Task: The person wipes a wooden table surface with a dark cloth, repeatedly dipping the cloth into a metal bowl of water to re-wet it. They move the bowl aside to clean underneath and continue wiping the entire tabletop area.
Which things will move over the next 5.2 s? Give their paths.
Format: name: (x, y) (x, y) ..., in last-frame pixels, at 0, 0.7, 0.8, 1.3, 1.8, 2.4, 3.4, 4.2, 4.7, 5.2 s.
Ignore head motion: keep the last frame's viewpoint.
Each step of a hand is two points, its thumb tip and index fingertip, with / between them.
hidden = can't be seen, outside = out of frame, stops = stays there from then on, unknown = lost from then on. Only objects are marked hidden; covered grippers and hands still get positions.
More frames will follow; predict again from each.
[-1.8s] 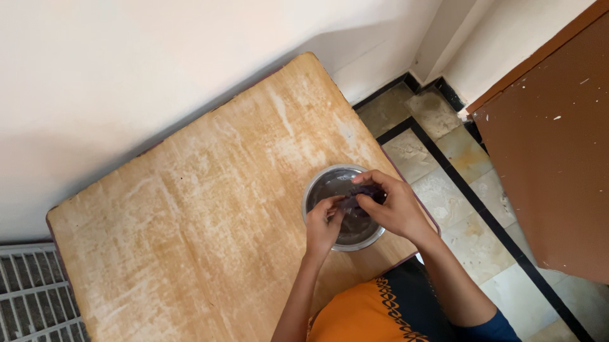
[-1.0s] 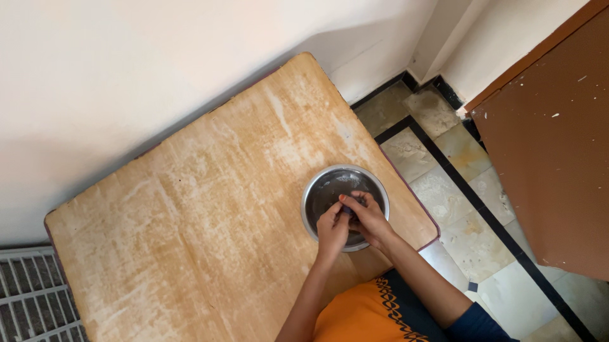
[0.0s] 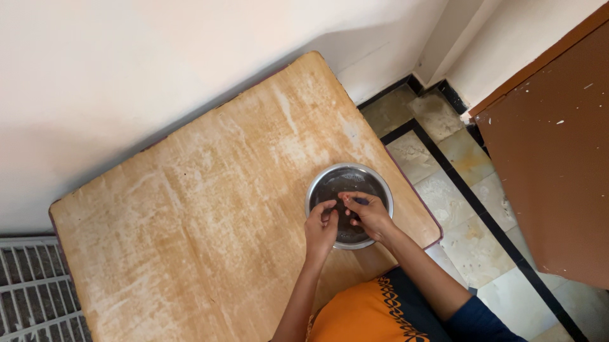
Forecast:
dark purple cloth: (356, 208) hidden hidden hidden (337, 207) (348, 207) (342, 209) (331, 217) (345, 204) (338, 228)
left hand: (334, 212)/(334, 203) (335, 216)/(339, 206) (336, 215)/(340, 207) (335, 216)/(342, 215) (327, 204)/(335, 201) (341, 215)/(339, 204) (317, 204)/(325, 203) (320, 206)/(327, 206) (298, 234)/(300, 235) (324, 247)/(337, 225)
right hand: (345, 197)/(341, 198) (328, 187)/(336, 211) (325, 184)/(339, 212) (322, 190)/(344, 219) (342, 221)/(339, 193) (348, 223)/(352, 203) (352, 225)/(344, 198) (343, 218)/(335, 197) (375, 196)/(361, 182) (329, 224)/(319, 201)

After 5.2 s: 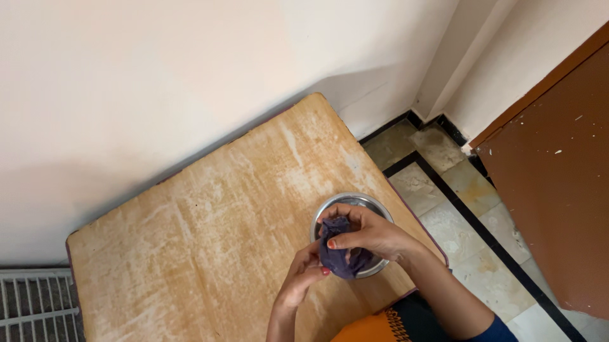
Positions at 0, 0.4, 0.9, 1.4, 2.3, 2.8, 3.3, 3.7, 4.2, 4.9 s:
dark purple cloth: (341, 249) (329, 225) (322, 242) (295, 235) (289, 242) (275, 238) (272, 246) (272, 241) (278, 241) (273, 230)
left hand: (328, 268)/(339, 247) (314, 242)/(322, 249) (276, 233)/(292, 229) (270, 238)/(274, 226) (254, 258)/(241, 251) (273, 260)/(227, 235) (263, 253)/(218, 228) (260, 255)/(224, 231) (246, 260)/(235, 250) (266, 274)/(263, 267)
right hand: (331, 245)/(321, 223) (347, 220)/(339, 199) (351, 249)/(331, 227) (324, 233)/(313, 210) (308, 249)/(295, 227) (303, 249)/(294, 206) (303, 255)/(290, 230) (308, 238)/(296, 225) (308, 202)/(302, 198) (297, 223)/(295, 214)

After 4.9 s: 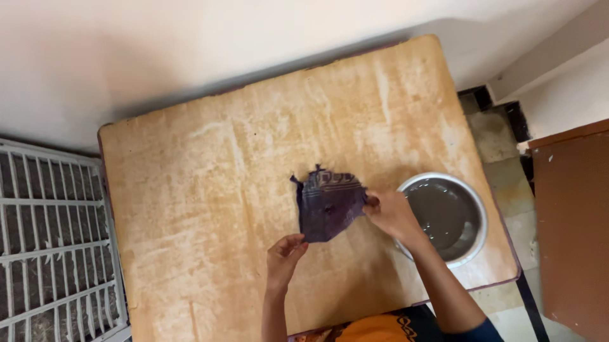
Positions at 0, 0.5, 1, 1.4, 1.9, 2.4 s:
dark purple cloth: (328, 203) (327, 188) (295, 180) (338, 135) (442, 160) (413, 83)
left hand: (304, 245)/(302, 237) (296, 220)/(288, 204) (323, 208)/(311, 189) (350, 172)/(336, 151) (386, 142)/(371, 120) (387, 143)/(374, 123)
right hand: (365, 208)/(363, 196) (302, 193)/(322, 169) (291, 207)/(280, 185) (329, 151)/(321, 130) (424, 173)/(427, 150) (401, 88)/(404, 65)

